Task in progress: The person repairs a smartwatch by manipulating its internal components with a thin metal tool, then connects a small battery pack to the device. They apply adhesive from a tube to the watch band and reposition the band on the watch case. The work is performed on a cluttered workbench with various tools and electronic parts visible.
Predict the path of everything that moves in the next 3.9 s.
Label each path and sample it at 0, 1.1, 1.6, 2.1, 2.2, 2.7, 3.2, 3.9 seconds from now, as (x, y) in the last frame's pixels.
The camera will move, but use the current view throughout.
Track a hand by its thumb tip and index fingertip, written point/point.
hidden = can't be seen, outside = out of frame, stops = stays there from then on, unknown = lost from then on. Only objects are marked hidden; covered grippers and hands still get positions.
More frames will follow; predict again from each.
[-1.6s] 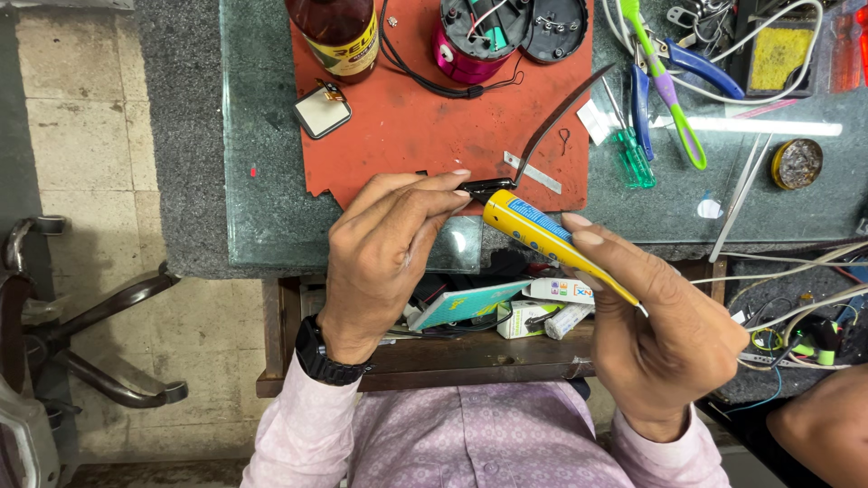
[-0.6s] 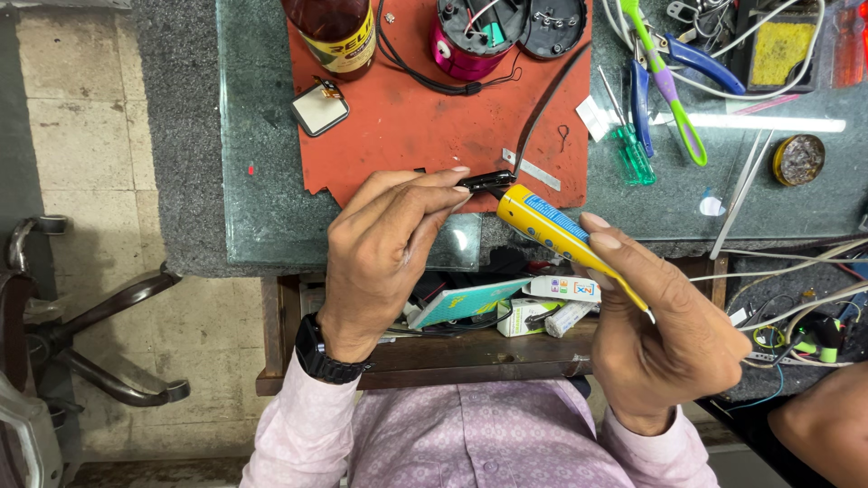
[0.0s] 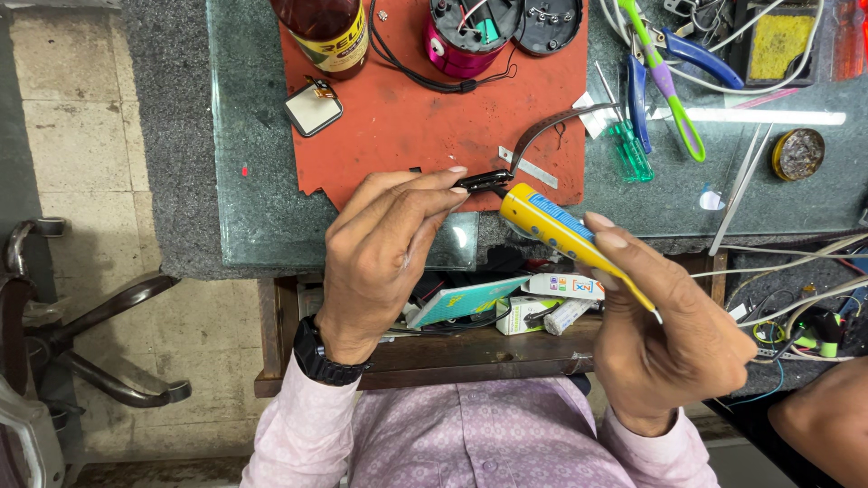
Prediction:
black smartwatch with grey strap: (483, 180) (485, 174) (482, 172) (480, 169) (479, 169) (490, 158) (493, 170) (489, 167)
yellow adhesive tube: (560, 230) (578, 221) (577, 219) (569, 215) (569, 215) (571, 209) (562, 220) (557, 221)
left hand: (450, 206)/(454, 188) (446, 198)/(453, 184) (448, 197)/(450, 183) (445, 190)/(442, 176) (442, 190)/(440, 174) (487, 202)/(497, 140) (483, 198)/(487, 138) (482, 201)/(485, 132)
right hand: (614, 250)/(618, 227) (633, 239)/(643, 216) (628, 237)/(640, 213) (615, 240)/(625, 216) (612, 238)/(622, 214) (603, 230)/(620, 204) (605, 247)/(618, 219) (604, 253)/(609, 223)

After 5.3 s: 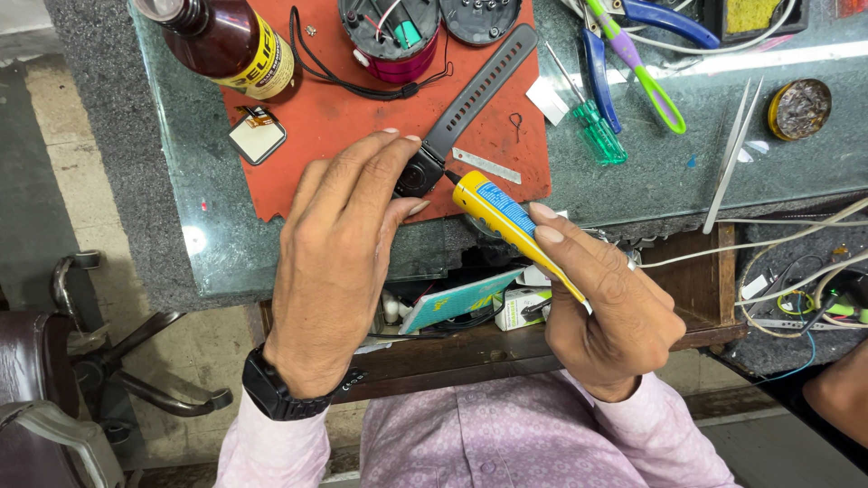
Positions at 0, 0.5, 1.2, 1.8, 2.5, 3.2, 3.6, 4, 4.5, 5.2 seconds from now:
yellow adhesive tube: (506, 221) (503, 219) (507, 223) (502, 228) (504, 224) (496, 231) stops
right hand: (563, 247)/(555, 221) (566, 256)/(552, 219) (566, 254)/(553, 226) (560, 258)/(546, 230) (562, 256)/(549, 228) (556, 259)/(540, 231) (549, 263)/(534, 234) (544, 259)/(531, 234) (535, 250)/(532, 231) (536, 246)/(533, 226)

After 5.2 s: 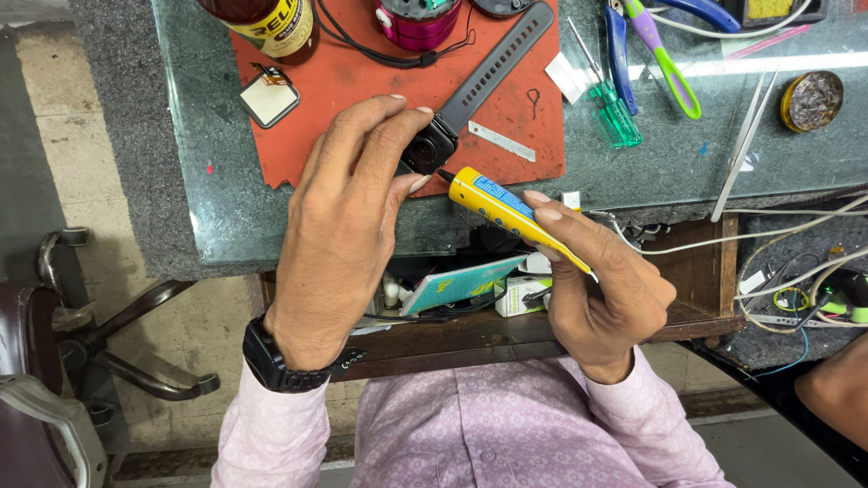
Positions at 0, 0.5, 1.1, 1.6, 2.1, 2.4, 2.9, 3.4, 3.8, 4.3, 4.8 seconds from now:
black smartwatch with grey strap: (430, 146) (429, 147) (429, 149) (428, 150) (428, 149) (425, 137) (429, 141) (430, 136) (430, 142) (440, 161) (448, 166)
yellow adhesive tube: (507, 211) (518, 209) (525, 205) (528, 205) (535, 202) (638, 170) (732, 136) (731, 118) (706, 133) stops
right hand: (550, 229)/(551, 207) (556, 226)/(564, 205) (564, 224)/(574, 204) (567, 224)/(576, 203) (575, 221)/(585, 197) (681, 198)/(699, 166) (825, 172)/(794, 156) (790, 161)/(819, 125) (732, 177)/(848, 123) (451, 161)/(440, 121) (458, 172)/(463, 143)

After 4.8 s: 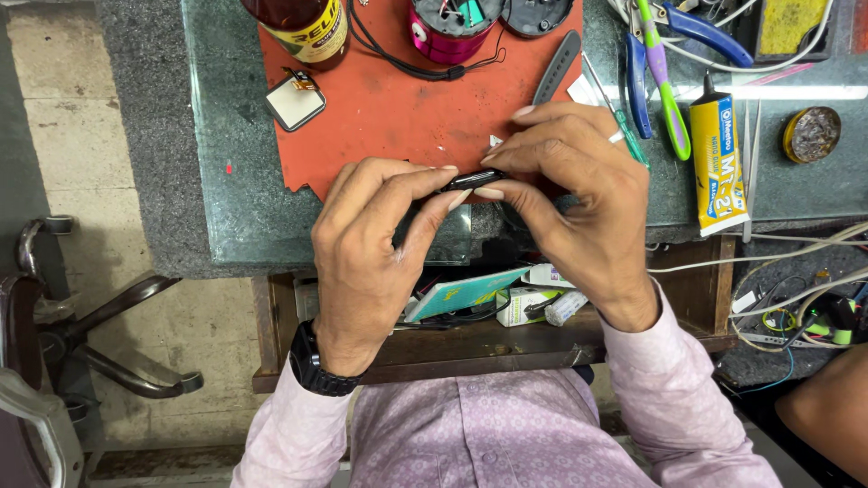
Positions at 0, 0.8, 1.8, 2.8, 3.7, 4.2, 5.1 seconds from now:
black smartwatch with grey strap: (472, 179) (470, 174) (442, 167) (449, 153) (449, 153) (449, 153) (440, 156)
left hand: (453, 194)/(444, 171) (449, 191)/(440, 169) (366, 229)/(389, 176) (466, 262)/(460, 266) (457, 257)/(468, 250) (474, 263)/(470, 249) (336, 217)/(351, 160)
right hand: (487, 188)/(497, 161) (487, 178)/(494, 160) (541, 144)/(522, 130) (759, 237)/(766, 241) (708, 245)/(717, 242) (625, 227)/(637, 235) (566, 140)/(516, 96)

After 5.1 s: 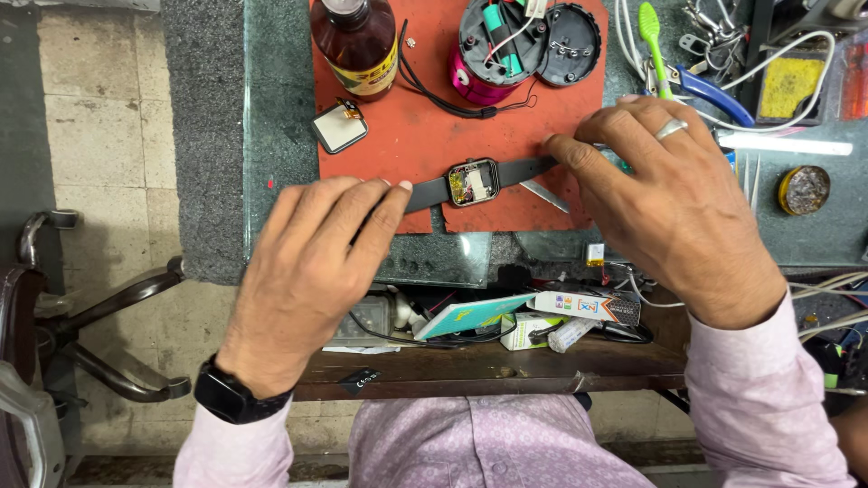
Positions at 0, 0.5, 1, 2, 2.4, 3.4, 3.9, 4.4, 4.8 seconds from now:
black smartwatch with grey strap: (472, 183) (493, 204) (538, 226) (537, 180) (524, 180) (520, 175) stops
thin metal blade: (545, 195) (545, 195) (545, 195) (545, 195) (541, 209) (544, 214) (594, 188) stops
left hand: (374, 233)/(395, 182) (435, 201)/(457, 153) (564, 138)/(557, 111) (531, 192)/(557, 140) (516, 220)/(524, 151) (524, 216)/(531, 135) (515, 213)/(522, 133) (514, 216)/(512, 138) (512, 216)/(510, 138)
right hand: (592, 179)/(551, 137) (610, 277)/(577, 247) (541, 315)/(520, 306) (598, 244)/(603, 219) (564, 212)/(583, 204) (578, 215)/(589, 209) (621, 142)/(635, 120) outside (764, 80)/(777, 74)

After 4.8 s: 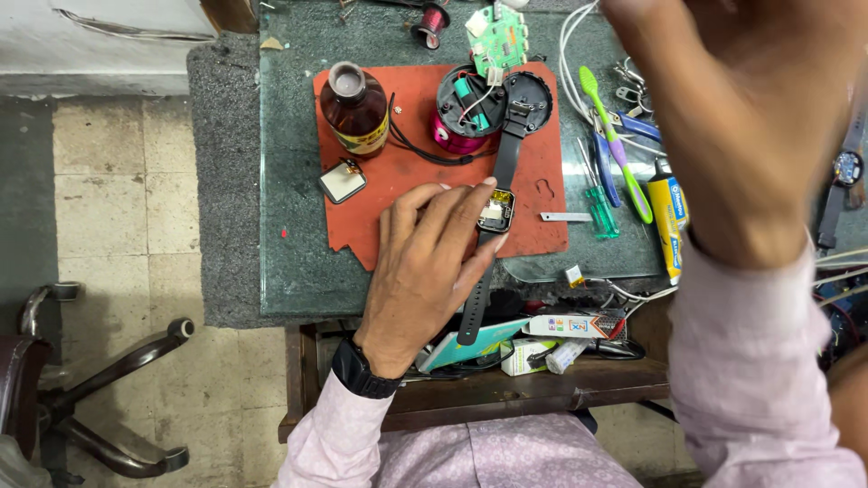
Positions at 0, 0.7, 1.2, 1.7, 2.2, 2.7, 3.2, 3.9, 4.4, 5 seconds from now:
black smartwatch with grey strap: (495, 210) (533, 211) (531, 220) (499, 207) (476, 200) (478, 202) (480, 211) (534, 214) (545, 197) (545, 197)
left hand: (496, 244)/(487, 180) (524, 246)/(523, 184) (518, 250)/(518, 190) (478, 235)/(481, 184) (455, 218)/(455, 173) (460, 220)/(458, 174) (467, 226)/(469, 180) (521, 240)/(522, 186) (541, 221)/(534, 187) (614, 290)/(636, 257)
right hand: (679, 121)/(687, 117) outside outside outside outside outside outside outside outside (659, 330)/(643, 304)

